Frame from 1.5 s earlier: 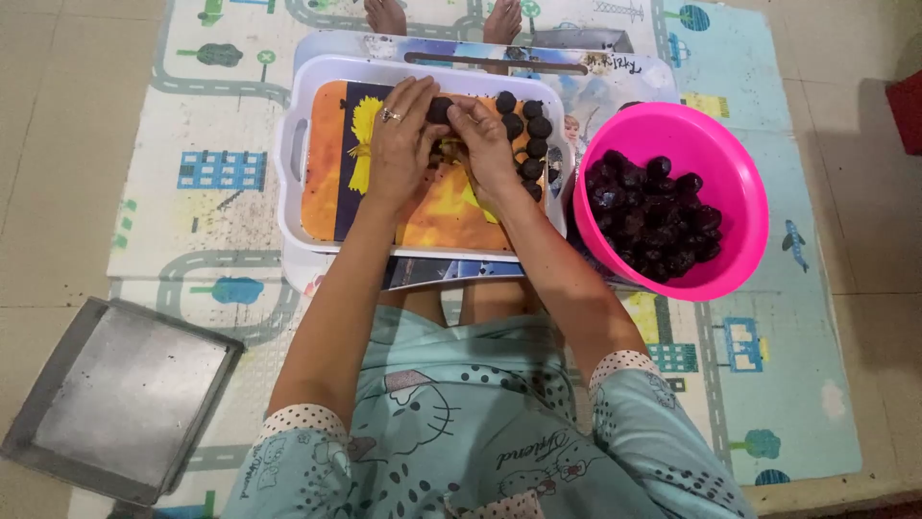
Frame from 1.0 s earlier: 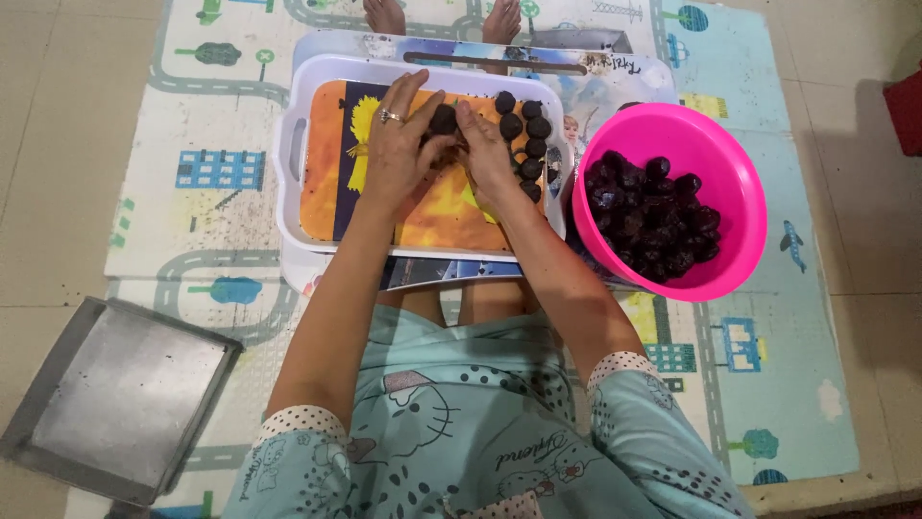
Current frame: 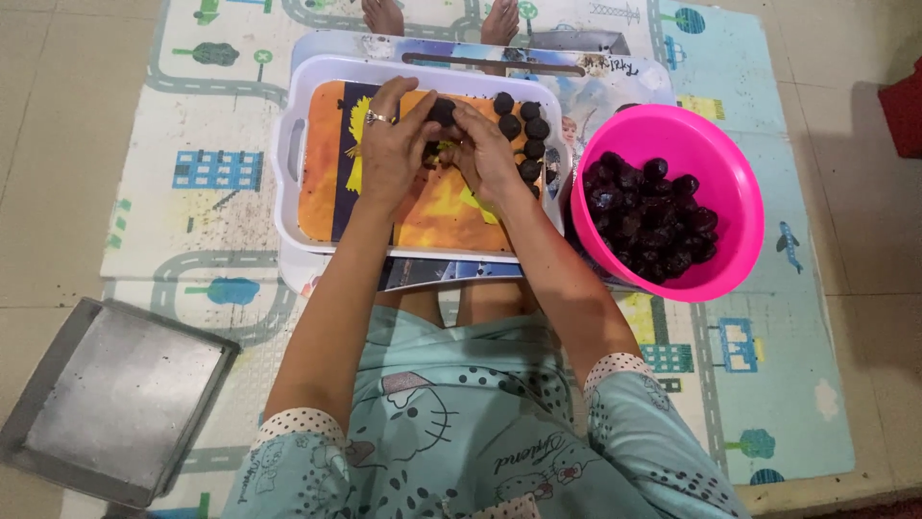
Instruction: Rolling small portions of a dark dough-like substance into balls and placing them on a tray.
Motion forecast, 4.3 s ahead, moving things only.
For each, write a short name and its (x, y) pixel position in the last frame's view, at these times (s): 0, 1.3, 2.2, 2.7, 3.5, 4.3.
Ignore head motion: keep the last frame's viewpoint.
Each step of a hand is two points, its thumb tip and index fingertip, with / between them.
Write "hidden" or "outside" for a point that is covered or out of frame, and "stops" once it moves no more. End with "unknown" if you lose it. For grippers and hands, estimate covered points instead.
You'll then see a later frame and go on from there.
dark dough ball: (442, 112) (501, 152) (507, 151) stops
left hand: (433, 125)/(438, 95) (447, 142)/(427, 122) (447, 155)/(427, 121) (425, 158)/(424, 102) (444, 145)/(429, 108) (442, 156)/(433, 120)
right hand: (460, 113)/(439, 97) (499, 144)/(509, 144) (493, 102)/(504, 99) (417, 151)/(431, 128) (438, 131)/(431, 124) (435, 140)/(431, 134)

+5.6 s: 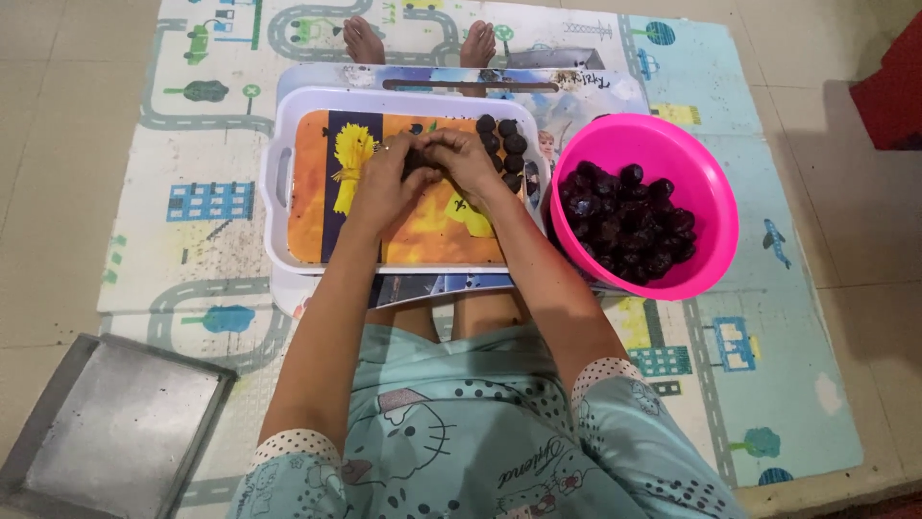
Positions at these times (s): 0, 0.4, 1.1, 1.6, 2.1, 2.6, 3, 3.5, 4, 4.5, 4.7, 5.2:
dark dough ball: (416, 157) (449, 150) (454, 144) (458, 139) (443, 142) hidden hidden hidden hidden hidden hidden hidden
left hand: (436, 176)/(423, 150) (410, 156)/(410, 149) (421, 157)/(413, 162) (416, 155)/(412, 156) (417, 159)/(413, 150) stops
right hand: (422, 151)/(417, 143) (446, 116)/(437, 135) (441, 123)/(440, 160) (438, 127)/(433, 123) (427, 131)/(426, 133) (448, 120)/(441, 148) (447, 116)/(434, 142) (443, 118)/(433, 123) (450, 114)/(441, 156) (446, 115)/(434, 142) (433, 145)/(439, 129) (443, 117)/(440, 160)

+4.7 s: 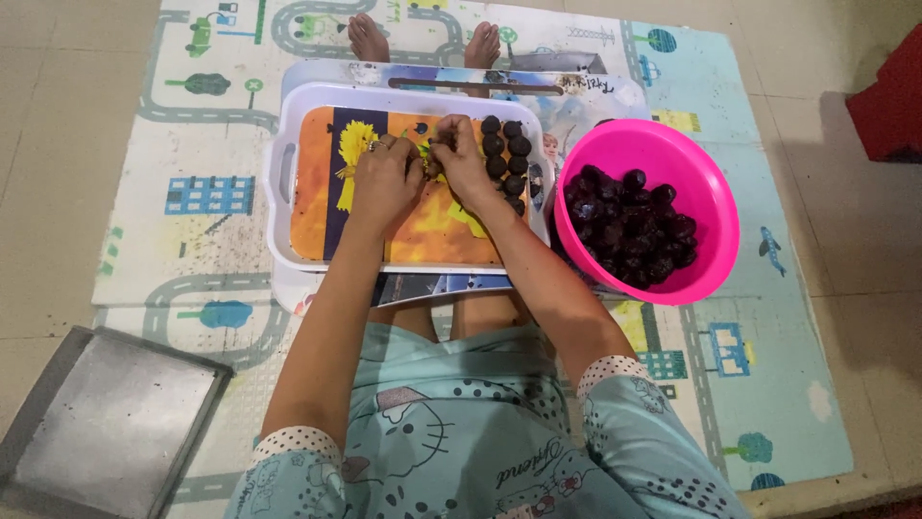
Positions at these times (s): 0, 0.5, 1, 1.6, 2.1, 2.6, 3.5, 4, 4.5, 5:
dark dough ball: hidden hidden hidden (425, 137) (417, 141) (414, 132) (410, 142) (408, 147) (409, 148) (372, 115)
left hand: (419, 162)/(415, 158) (418, 161)/(414, 156) (416, 160)/(413, 156) (432, 163)/(422, 129) (431, 159)/(416, 128) (411, 142)/(416, 113) (418, 149)/(409, 131) (417, 148)/(407, 133) (421, 152)/(408, 138) (377, 123)/(367, 99)
right hand: (434, 143)/(441, 126) (445, 115)/(441, 158) (451, 111)/(437, 146) (423, 142)/(419, 121) (425, 131)/(418, 121) (427, 132)/(425, 122) (422, 133)/(416, 134) (421, 133)/(416, 137) (421, 136)/(418, 137) (414, 161)/(397, 156)

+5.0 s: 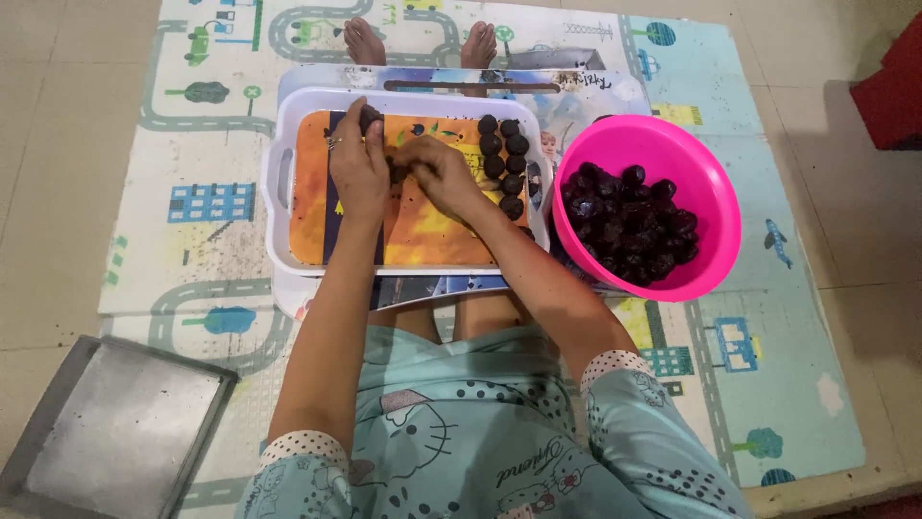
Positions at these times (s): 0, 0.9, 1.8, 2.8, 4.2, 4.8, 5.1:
dark dough ball: (370, 118) (447, 151) (451, 145) (423, 153) (416, 155) (408, 153) (407, 158)
left hand: (375, 125)/(364, 102) (407, 134)/(405, 147) (411, 138)/(402, 146) (432, 162)/(422, 143) (426, 164)/(415, 151) stops
right hand: (413, 162)/(396, 158) (451, 120)/(440, 124) (461, 114)/(438, 141) (428, 136)/(422, 130) (416, 150)/(413, 137) (413, 147)/(406, 145) (417, 150)/(407, 148)

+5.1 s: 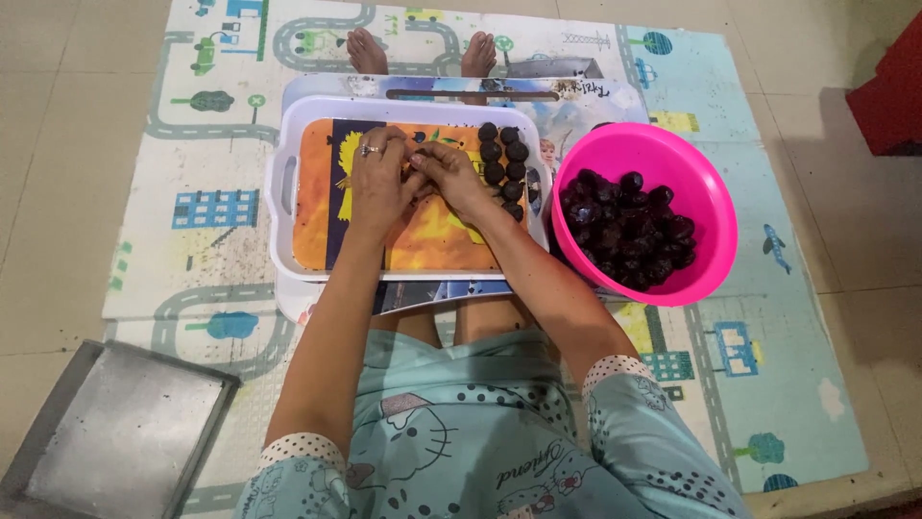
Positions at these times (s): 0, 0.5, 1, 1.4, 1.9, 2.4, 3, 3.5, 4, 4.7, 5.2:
dark dough ball: (408, 164) (413, 158) (411, 163) (411, 165) (422, 154) (414, 158) (419, 152) (421, 155) (417, 156) (424, 149) hidden
left hand: (425, 164)/(409, 156) (425, 167)/(412, 150) (431, 168)/(411, 151) (430, 170)/(414, 152) (426, 166)/(424, 144) (427, 168)/(419, 149) (423, 162)/(417, 146) (425, 165)/(424, 142) (431, 169)/(422, 143) (419, 165)/(422, 132) (425, 166)/(425, 144)
right hand: (417, 156)/(408, 154) (422, 144)/(408, 153) (420, 149)/(410, 157) (416, 155)/(408, 156) (430, 133)/(414, 142) (420, 151)/(407, 150) (431, 139)/(415, 140) (425, 146)/(416, 144) (423, 145)/(412, 147) (420, 155)/(418, 140) (425, 149)/(413, 147)

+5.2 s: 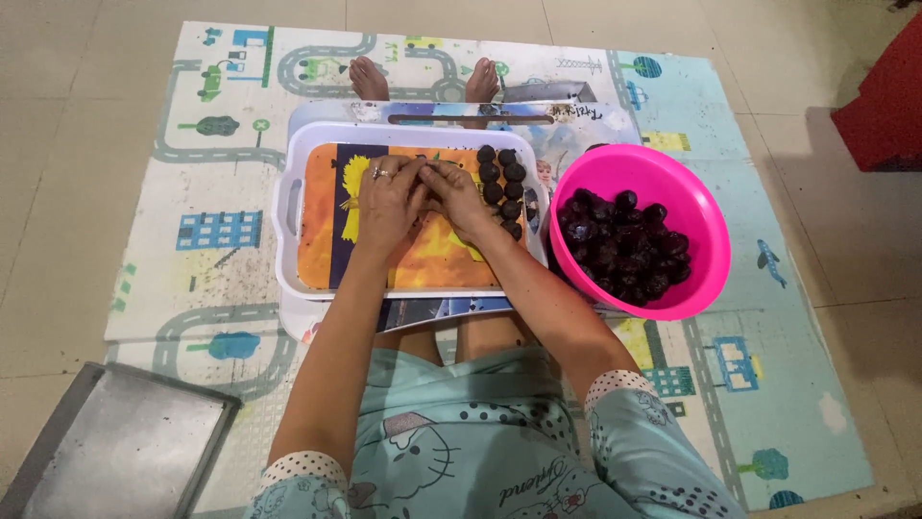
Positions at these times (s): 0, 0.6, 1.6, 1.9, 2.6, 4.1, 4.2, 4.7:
dark dough ball: hidden hidden (425, 159) (431, 159) (424, 157) (423, 165) (425, 167) (530, 103)
left hand: (426, 186)/(425, 164) (430, 193)/(429, 151) (421, 174)/(414, 135) (424, 173)/(431, 142) (427, 175)/(420, 139) (429, 173)/(414, 130) (434, 175)/(418, 130) (410, 174)/(398, 167)
right hand: (425, 169)/(414, 168) (423, 170)/(412, 162) (425, 165)/(416, 154) (423, 163)/(415, 154) (434, 159)/(430, 138) (434, 153)/(426, 162) (434, 156)/(425, 161) (527, 111)/(554, 80)

